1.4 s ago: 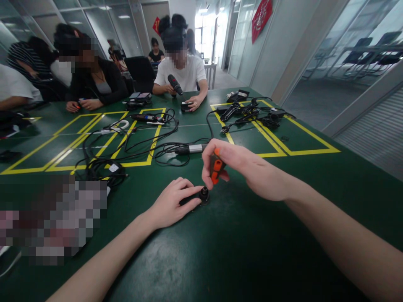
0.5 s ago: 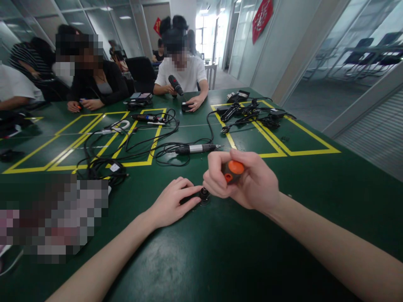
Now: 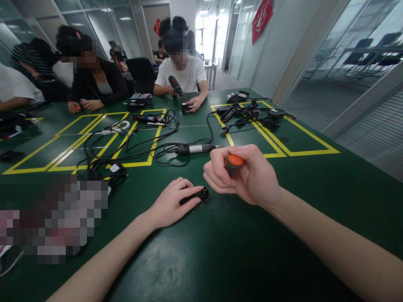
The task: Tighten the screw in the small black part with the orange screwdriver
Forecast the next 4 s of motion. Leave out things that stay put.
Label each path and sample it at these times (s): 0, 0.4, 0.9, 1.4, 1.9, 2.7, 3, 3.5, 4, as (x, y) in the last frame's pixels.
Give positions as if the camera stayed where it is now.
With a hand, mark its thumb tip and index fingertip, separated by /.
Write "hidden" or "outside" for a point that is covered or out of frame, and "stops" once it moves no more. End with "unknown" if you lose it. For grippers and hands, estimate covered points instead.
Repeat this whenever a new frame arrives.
right hand: (223, 145)/(232, 181) (230, 148)/(232, 177) (225, 153)/(229, 178) (232, 157)/(233, 166) (234, 150)/(238, 175) (228, 151)/(227, 170) (224, 148)/(230, 174) (233, 154)/(229, 171) (233, 154)/(229, 168)

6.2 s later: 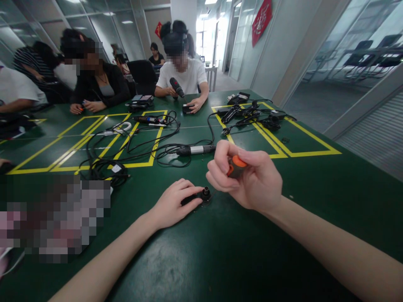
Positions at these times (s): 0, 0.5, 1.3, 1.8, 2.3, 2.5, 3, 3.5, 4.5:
orange and grey screwdriver: (234, 168) (234, 168) (230, 172) (228, 170) (231, 174) (227, 172) (230, 176) (232, 169) (227, 166)
right hand: (234, 149)/(233, 173) (234, 151)/(231, 180) (231, 157)/(227, 174) (231, 153)/(225, 170) (249, 140)/(225, 178) (234, 147)/(222, 175) (236, 156)/(224, 175) (231, 135)/(232, 185) (227, 135)/(225, 182)

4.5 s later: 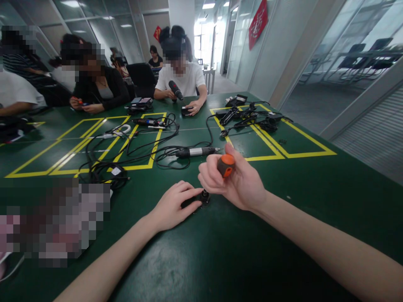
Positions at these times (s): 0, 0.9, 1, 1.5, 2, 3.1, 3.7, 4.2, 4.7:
orange and grey screwdriver: (225, 168) (224, 169) (222, 167) (227, 163) (217, 171) (216, 170) (215, 170) (215, 171) (229, 175)
right hand: (224, 138)/(223, 184) (236, 143)/(220, 178) (233, 145)/(218, 173) (212, 164)/(213, 179) (198, 189)/(208, 187) (207, 193)/(204, 188) (204, 191)/(204, 189) (206, 194)/(204, 191) (208, 196)/(206, 189)

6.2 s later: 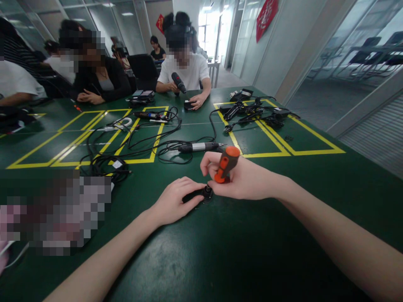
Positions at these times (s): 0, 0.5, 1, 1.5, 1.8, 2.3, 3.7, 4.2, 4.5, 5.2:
orange and grey screwdriver: (225, 168) (223, 168) (224, 168) (224, 168) (221, 165) (226, 165) (226, 166) (226, 166) (214, 165) (209, 157)
right hand: (210, 188)/(207, 179) (210, 188)/(206, 179) (212, 190)/(207, 180) (211, 188)/(207, 180) (207, 187)/(207, 183) (209, 187)/(205, 179) (209, 187)/(206, 182) (210, 186)/(206, 181) (207, 188)/(209, 187) (201, 182)/(216, 182)

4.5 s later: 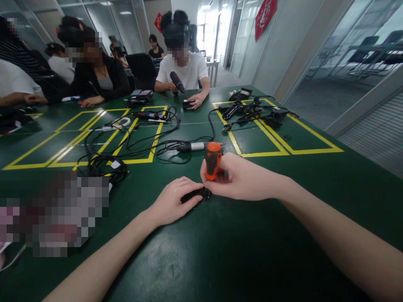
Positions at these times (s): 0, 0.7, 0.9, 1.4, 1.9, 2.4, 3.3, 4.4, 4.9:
orange and grey screwdriver: (212, 164) (207, 157) (209, 156) (207, 172) stops
small black plastic housing: (206, 192) (206, 191) (206, 191) (207, 191) (206, 190) (196, 178) (205, 195) (208, 191) (191, 181)
round metal gear base with shaft: hidden hidden hidden hidden (207, 195) (201, 183) (218, 197) (222, 192) (227, 179)
left hand: (201, 197)/(206, 194) (202, 200)/(207, 190) (203, 200)/(208, 188) (205, 203)/(208, 189) (202, 199)/(205, 189) (199, 188)/(198, 188) (206, 198)/(207, 193) (202, 195)/(206, 187) (188, 178)/(190, 176)
right hand: (205, 188)/(208, 186) (199, 182)/(214, 182) (204, 174)/(219, 174) (214, 176)/(218, 178) (217, 195)/(208, 184) (198, 195)/(198, 181) (217, 204)/(207, 196) (220, 197)/(210, 190) (226, 182)/(218, 174)

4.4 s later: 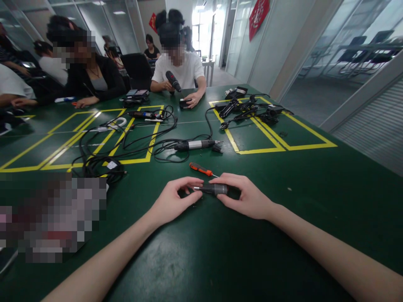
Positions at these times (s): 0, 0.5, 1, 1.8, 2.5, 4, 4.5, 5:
orange and grey screwdriver: (204, 171) (204, 171) (204, 171) (181, 166) (183, 167) stops
small black plastic housing: (206, 189) (189, 179) (200, 191) (200, 191) hidden hidden hidden hidden
round metal gear base with shaft: (220, 190) (225, 176) (217, 183) (213, 187) hidden hidden hidden hidden
left hand: (201, 193)/(205, 185) (186, 176)/(188, 175) (190, 178)/(197, 173) (182, 169)/(182, 165) (183, 170)/(184, 169) stops
right hand: (218, 195)/(208, 188) (224, 179)/(216, 172) (215, 193)/(210, 169) (228, 193)/(228, 190) (191, 201)/(192, 199) unknown

